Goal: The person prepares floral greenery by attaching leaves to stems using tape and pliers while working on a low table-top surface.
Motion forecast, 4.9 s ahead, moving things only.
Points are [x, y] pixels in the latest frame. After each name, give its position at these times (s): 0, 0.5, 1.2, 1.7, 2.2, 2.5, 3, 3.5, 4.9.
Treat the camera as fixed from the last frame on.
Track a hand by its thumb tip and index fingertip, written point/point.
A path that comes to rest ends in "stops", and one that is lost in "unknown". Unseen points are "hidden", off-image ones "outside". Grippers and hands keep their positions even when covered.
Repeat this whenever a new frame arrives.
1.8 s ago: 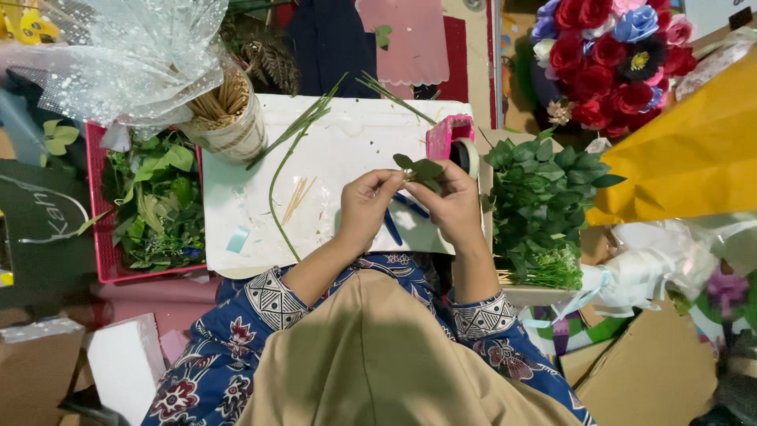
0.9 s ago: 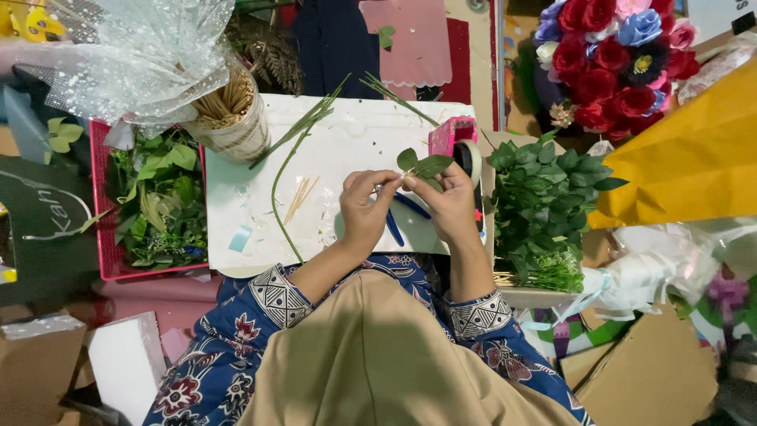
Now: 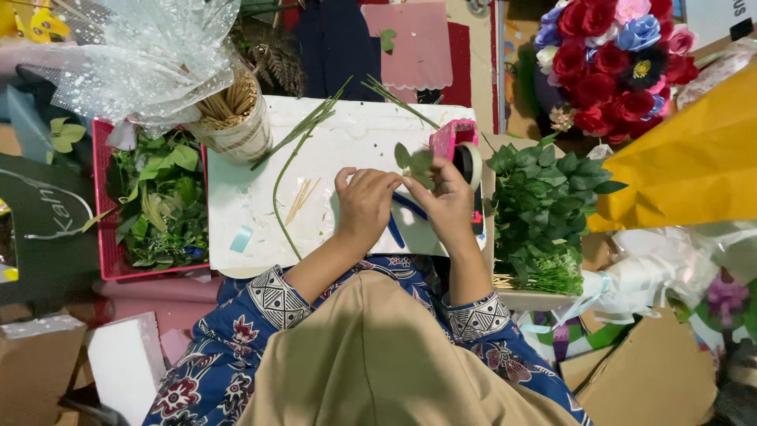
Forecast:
green three-leaf sprig: [415, 166] [406, 155] [416, 166] [421, 170] [419, 174] [426, 190] [430, 188] [428, 186] [430, 167]
left hand: [397, 182]/[400, 179] [397, 174]/[397, 171] [399, 178]/[404, 181] [395, 178]/[402, 183] [395, 183]/[403, 194] [409, 193]/[412, 196] [408, 190]/[415, 193] [405, 185]/[408, 187] [411, 187]/[415, 178]
right hand: [403, 180]/[417, 159] [406, 181]/[414, 169] [417, 175]/[419, 174] [414, 178]/[412, 171] [409, 179]/[409, 175] [419, 183]/[419, 185] [424, 192]/[423, 186] [428, 191]/[429, 184] [426, 184]/[425, 180]

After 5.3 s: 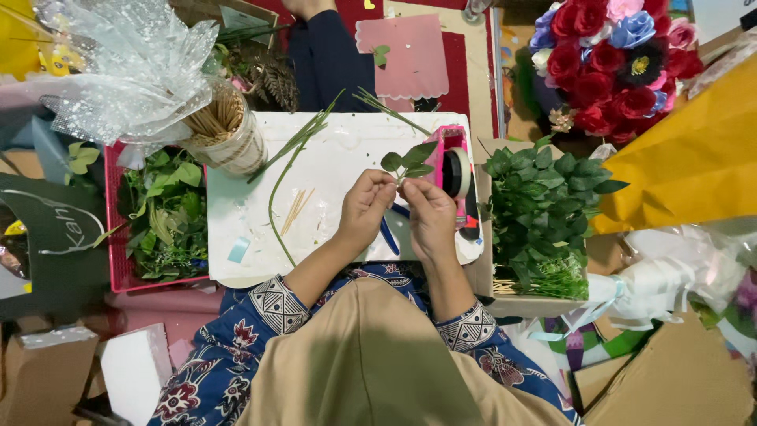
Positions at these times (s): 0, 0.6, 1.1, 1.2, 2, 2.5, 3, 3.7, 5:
green three-leaf sprig: [408, 163] [410, 176] [418, 191] [418, 192] [423, 201] [423, 203] [429, 197] [436, 178] [394, 174]
left hand: [391, 184]/[396, 181] [394, 191]/[392, 191] [396, 202]/[398, 198] [396, 205]/[397, 200] [397, 202]/[393, 199] [407, 205]/[404, 198] [401, 197]/[402, 198] [407, 193]/[415, 188] [400, 187]/[402, 184]
right hand: [408, 184]/[406, 179] [397, 188]/[399, 180] [392, 202]/[398, 193] [391, 206]/[398, 193] [394, 200]/[402, 192] [404, 200]/[406, 197] [407, 194]/[409, 196] [417, 192]/[422, 186] [402, 198]/[406, 189]

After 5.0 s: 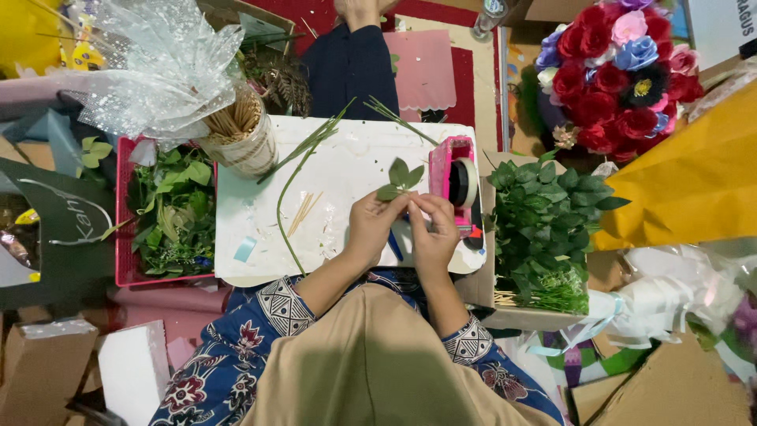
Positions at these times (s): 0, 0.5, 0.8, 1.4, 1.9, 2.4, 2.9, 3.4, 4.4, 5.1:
green three-leaf sprig: [401, 181] [388, 167] [393, 175] [404, 185] [413, 187] [409, 196] [406, 201] [400, 188] [392, 171] [337, 154]
left hand: [407, 194]/[409, 192] [399, 181]/[402, 190] [401, 197]/[401, 199] [405, 206]/[408, 206] [409, 210]/[410, 215] [409, 215]/[408, 217] [408, 219]/[407, 224] [406, 212]/[406, 209] [398, 195]/[403, 196] [349, 182]/[356, 178]
right hand: [408, 205]/[413, 197] [413, 204]/[400, 194] [403, 213]/[400, 207] [400, 219]/[403, 211] [401, 222]/[403, 221] [401, 228]/[402, 228] [401, 234]/[400, 233] [392, 231]/[396, 218] [393, 214]/[394, 204] [349, 231]/[364, 206]

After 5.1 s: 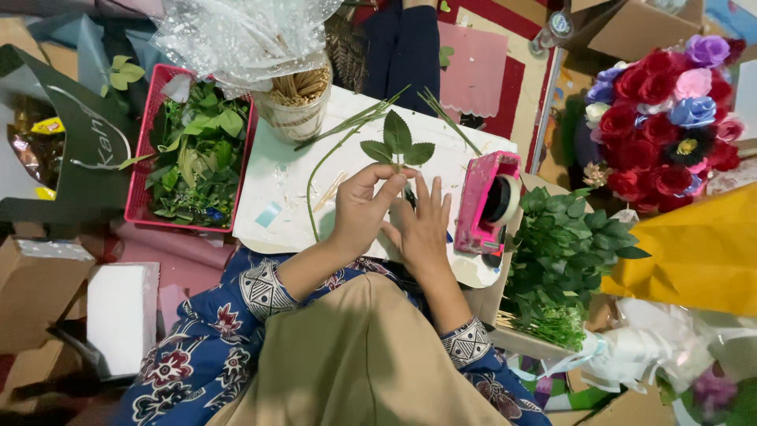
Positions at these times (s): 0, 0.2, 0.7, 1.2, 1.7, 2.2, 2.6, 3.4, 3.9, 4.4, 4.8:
green three-leaf sprig: [397, 146] [398, 150] [434, 176] [451, 168] [435, 165] [444, 190] [462, 212] [517, 213] [518, 206] [480, 174] [458, 171]
left hand: [402, 176]/[410, 174] [401, 179]/[408, 176] [426, 198]/[434, 199] [442, 192]/[451, 195] [434, 190]/[433, 197] [430, 219]/[426, 229] [433, 236]/[443, 234] [499, 230]/[502, 234] [501, 227]/[504, 231] [472, 204]/[472, 196] [450, 196]/[450, 193]
right hand: [378, 221]/[397, 200] [377, 219]/[396, 196] [420, 213]/[418, 209] [432, 206]/[433, 202] [436, 204]/[438, 189] [434, 207]/[439, 199] [444, 221]/[451, 218] [495, 222]/[502, 218] [503, 219]/[508, 222] [466, 212]/[470, 196] [447, 212]/[444, 206]

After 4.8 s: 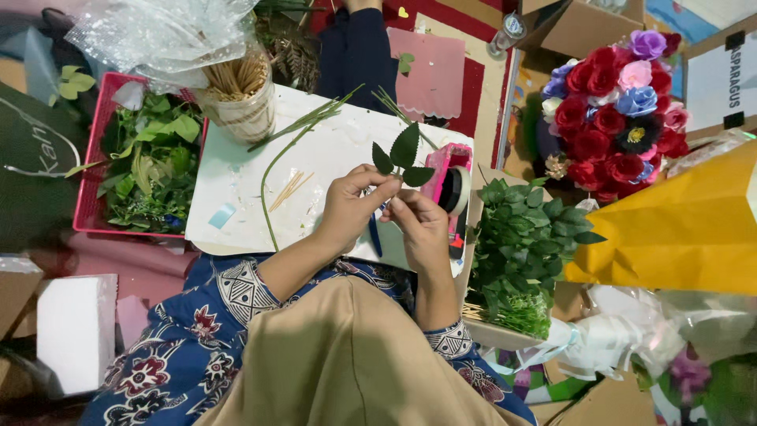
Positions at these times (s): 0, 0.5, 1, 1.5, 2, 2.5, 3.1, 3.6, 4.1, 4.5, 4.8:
green three-leaf sprig: [402, 160] [413, 166] [407, 150] [411, 199] [417, 213] [509, 230] [578, 231] [565, 227] hidden hidden hidden
left hand: [395, 184]/[396, 182] [406, 188]/[406, 188] [397, 178]/[395, 172] [397, 225]/[398, 220] [402, 233]/[401, 232] [406, 243]/[423, 222] [405, 239]/[419, 235] [402, 242]/[416, 238] [397, 242]/[406, 237] [384, 240]/[377, 255] [370, 243]/[368, 255]
right hand: [395, 201]/[392, 196] [401, 205]/[398, 206] [423, 200]/[432, 174] [397, 212]/[403, 213] [401, 228]/[408, 213] [506, 234]/[521, 223] [580, 221]/[588, 216] [564, 221]/[571, 214] [597, 220]/[615, 212] [569, 219]/[546, 229] [526, 212]/[512, 221]

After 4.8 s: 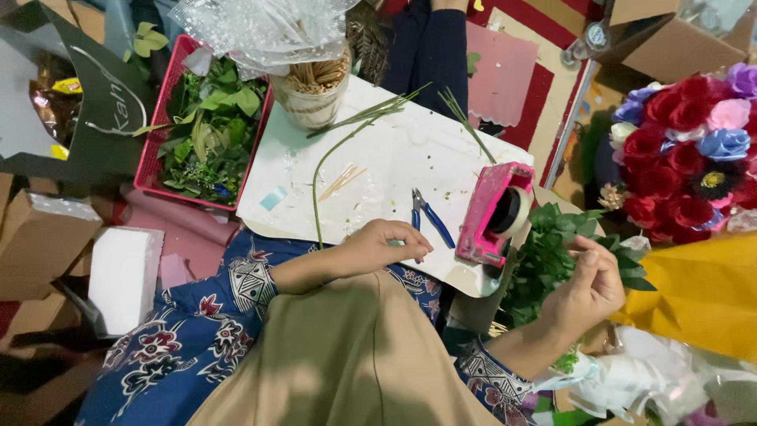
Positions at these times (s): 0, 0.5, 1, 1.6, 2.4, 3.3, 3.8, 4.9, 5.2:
left hand: [425, 252]/[420, 263] [404, 248]/[415, 209] [404, 243]/[424, 228] [402, 247]/[429, 231] [398, 191]/[453, 198] [463, 336]/[516, 241] [445, 243]/[459, 187] [401, 166]/[454, 150] [372, 159]/[458, 168]
right hand: [594, 252]/[575, 257] [422, 239]/[427, 225] [433, 242]/[428, 244] [384, 280]/[391, 283] [436, 227]/[424, 223] [441, 209]/[450, 172] [414, 238]/[415, 220] [403, 294]/[439, 197] [442, 233]/[470, 155]

